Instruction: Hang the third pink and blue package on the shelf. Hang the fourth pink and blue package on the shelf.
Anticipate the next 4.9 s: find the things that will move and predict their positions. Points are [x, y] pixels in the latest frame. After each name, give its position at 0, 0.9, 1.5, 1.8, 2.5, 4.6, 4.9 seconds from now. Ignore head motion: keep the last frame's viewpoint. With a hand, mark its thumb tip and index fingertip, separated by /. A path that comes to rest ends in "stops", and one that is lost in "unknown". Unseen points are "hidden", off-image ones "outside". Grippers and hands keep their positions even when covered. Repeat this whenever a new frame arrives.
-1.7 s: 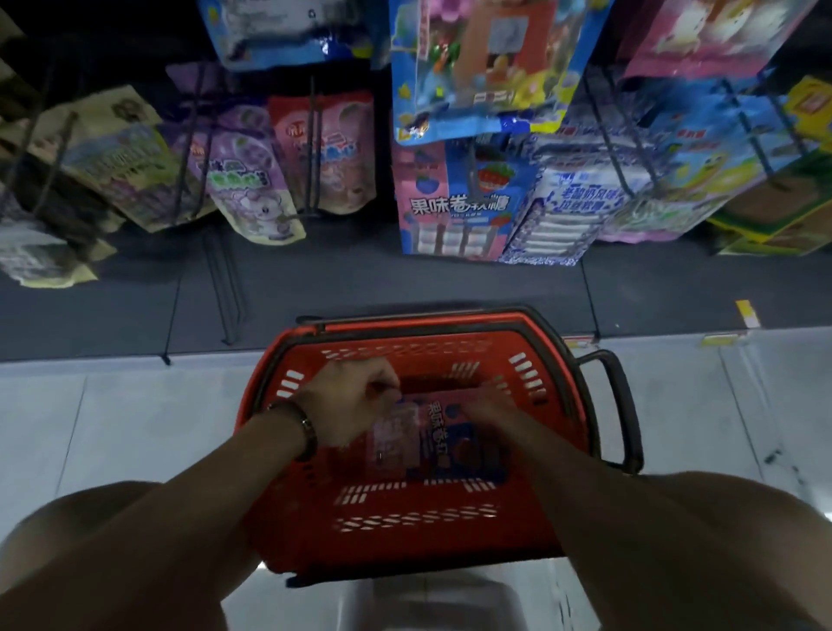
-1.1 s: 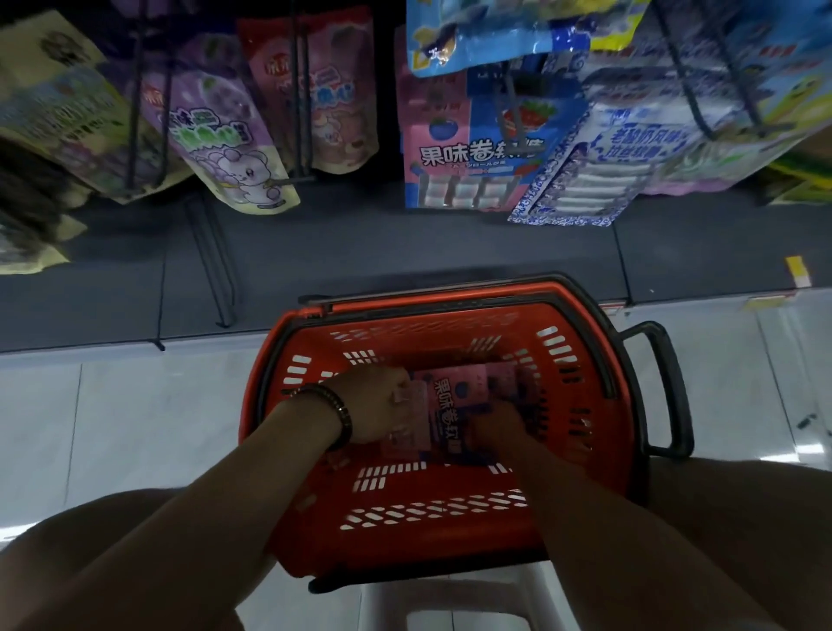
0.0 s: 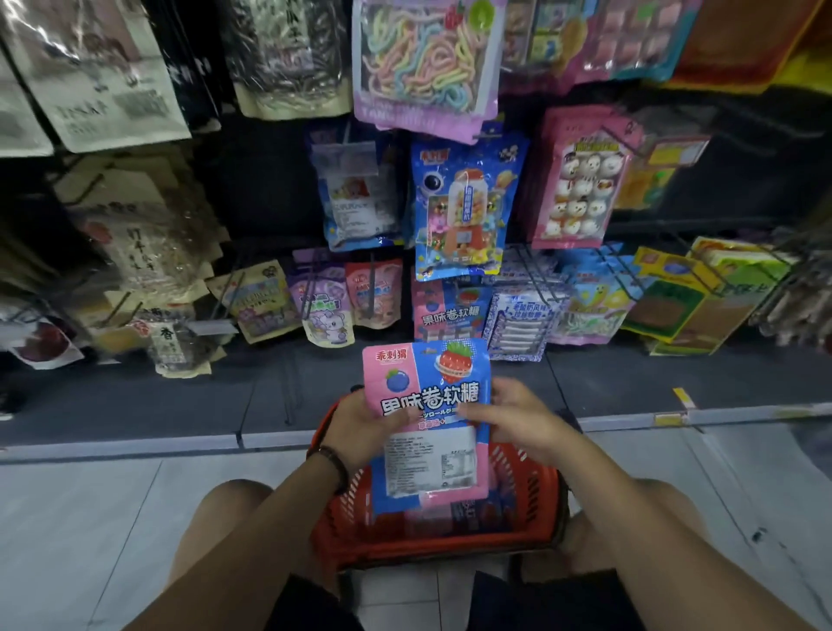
pink and blue candy package: [428, 423] [431, 379] [444, 352] [459, 332] [461, 320] [451, 305] [451, 305]
pink and blue candy package: [449, 518] [449, 518] [449, 518] [449, 518] [449, 518] [442, 489] [438, 492]
left hand: [414, 415]/[414, 399] [410, 391]/[410, 378] [413, 354]/[401, 363] [433, 351]/[432, 342] [429, 323]/[441, 323] [427, 442]/[429, 443] [419, 445]/[419, 446]
right hand: [457, 411]/[455, 395] [461, 360]/[477, 342] [479, 344]/[479, 337] [491, 329]/[485, 327] [486, 305]/[479, 315] [468, 484]/[489, 489] [458, 508]/[467, 505]

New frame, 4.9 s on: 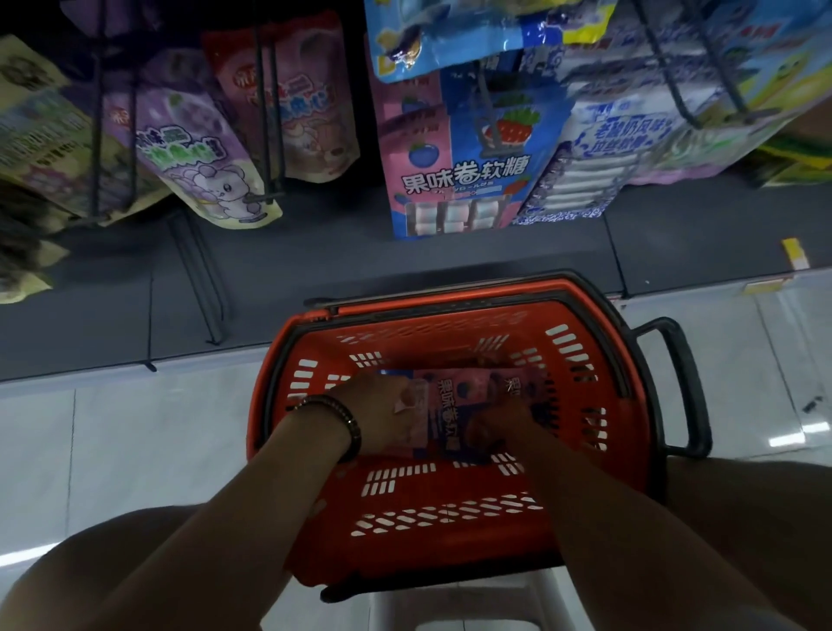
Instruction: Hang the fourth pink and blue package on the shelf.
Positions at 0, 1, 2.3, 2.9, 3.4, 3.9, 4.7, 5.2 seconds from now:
pink and blue candy package: [442, 414] [420, 461] [461, 456] [490, 364] [494, 246] [484, 200] [474, 187] [470, 186]
left hand: [414, 409]/[414, 398] [406, 502]/[408, 465] [348, 534]/[418, 516] [401, 401]/[413, 430] [437, 247]/[452, 249] [416, 175]/[433, 172] [409, 153]/[398, 188] [440, 404]/[445, 404]
right hand: [469, 435]/[479, 422] [462, 435]/[476, 442] [598, 502]/[624, 443] [623, 338]/[611, 337] [579, 219]/[562, 220] [559, 137]/[545, 157] [559, 169]/[561, 169] [518, 392]/[520, 393]

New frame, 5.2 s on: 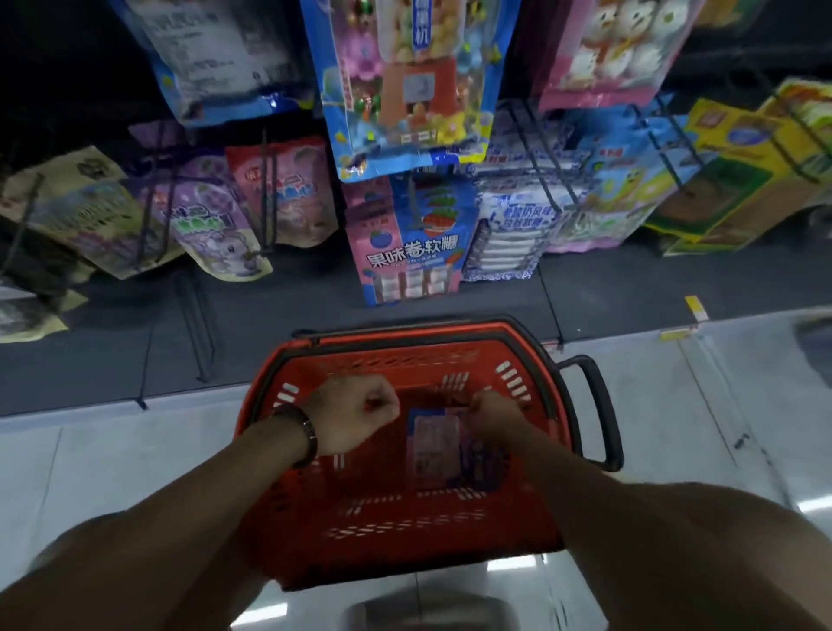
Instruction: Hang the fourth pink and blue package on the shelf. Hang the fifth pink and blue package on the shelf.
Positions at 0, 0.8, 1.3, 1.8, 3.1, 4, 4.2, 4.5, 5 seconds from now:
pink and blue candy package: [455, 450] [449, 444] [418, 439] [402, 411] [408, 380] [421, 283] [419, 278] [417, 265] [417, 256]
left hand: [390, 412]/[393, 412] [403, 409]/[399, 405] [388, 441]/[384, 399] [354, 433]/[357, 405] [349, 411]/[360, 373] [382, 269]/[390, 269] [379, 250]/[392, 252] [372, 230]/[379, 242] [379, 223]/[388, 234]
right hand: [464, 414]/[468, 418] [462, 419]/[469, 412] [434, 410]/[426, 407] [441, 416]/[483, 348] [522, 365]/[535, 322] [470, 258]/[469, 262] [464, 252]/[467, 272] [466, 232]/[469, 265] [468, 222]/[472, 258]

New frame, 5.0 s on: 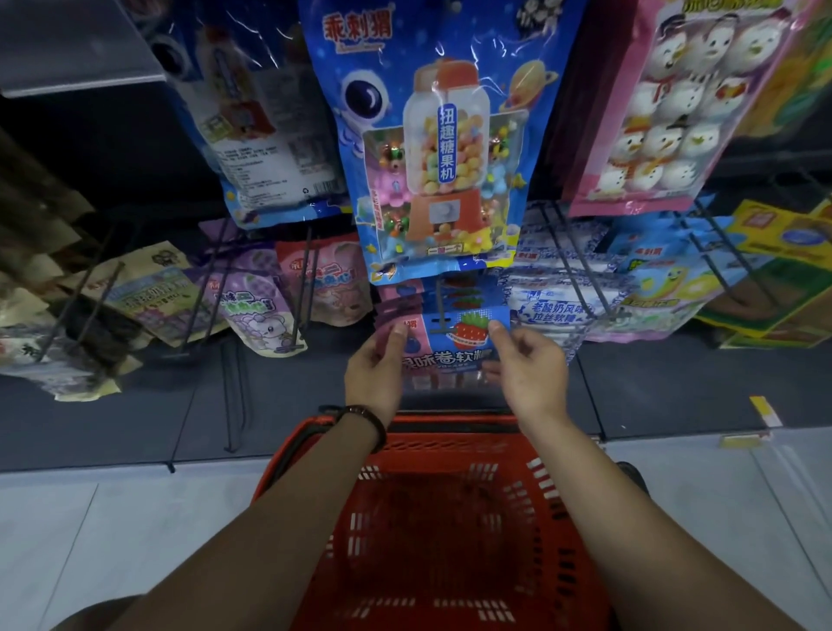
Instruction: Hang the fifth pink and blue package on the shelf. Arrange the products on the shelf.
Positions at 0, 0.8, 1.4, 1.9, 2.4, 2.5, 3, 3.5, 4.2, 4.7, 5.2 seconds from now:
pink and blue candy package: [443, 350] [442, 328] [437, 299] [438, 315] stops
white and blue yogurt candy package: [556, 314] [556, 314] [556, 314] [551, 320] [557, 297] [560, 294] [567, 292] [591, 313] stops
left hand: [404, 322]/[414, 331] [434, 360]/[420, 308] [446, 340]/[419, 283] [529, 420]/[516, 379] [555, 354]/[531, 278] [551, 350]/[531, 272] [547, 351]/[530, 277] [503, 420]/[505, 388] [428, 255]/[427, 105] [436, 231]/[432, 90] [423, 261]/[422, 166]
right hand: [494, 323]/[498, 358] [446, 354]/[471, 308] [445, 329]/[466, 290] [556, 355]/[556, 341] [567, 321]/[582, 281] [562, 313]/[577, 276] [560, 319]/[559, 290] [524, 398]/[532, 354] [468, 230]/[476, 94] [467, 195]/[470, 61] [490, 208]/[476, 121]

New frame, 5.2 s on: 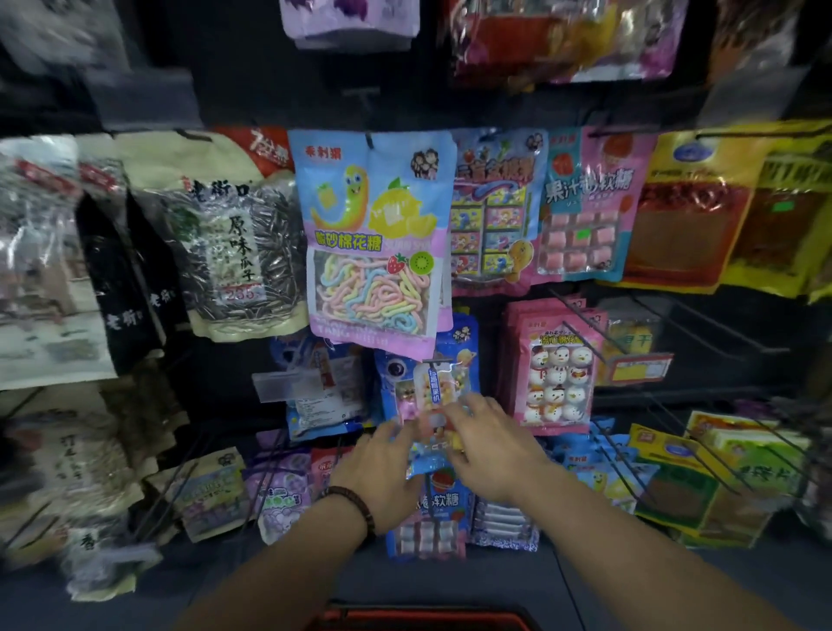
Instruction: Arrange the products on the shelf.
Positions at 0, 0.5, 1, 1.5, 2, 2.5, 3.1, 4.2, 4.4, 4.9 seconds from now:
blue and lilac marshmallow bag: [373, 242] [380, 245] [378, 249] [383, 251] [398, 251] [385, 250] [381, 232] [373, 225] stops
cream sunflower seed bag: [224, 234] [224, 234] [224, 234] [224, 234] [224, 234] [224, 234] [224, 234] [275, 267] [283, 270] [292, 270]
left hand: [421, 473]/[420, 424] [344, 329]/[359, 267] [347, 284]/[357, 185] [349, 269]/[327, 195] [366, 278]/[329, 203] [369, 273]/[324, 197] [385, 263]/[369, 186] [222, 295]/[193, 190] [241, 286]/[199, 184] [257, 269]/[226, 190]
right hand: [452, 447]/[444, 406] [425, 308]/[418, 247] [399, 255]/[414, 179] [414, 238]/[436, 217] [457, 218]/[452, 222] [441, 225]/[453, 223] [395, 239]/[412, 176] [250, 278]/[244, 195] [248, 267]/[246, 185] [250, 242]/[262, 187]

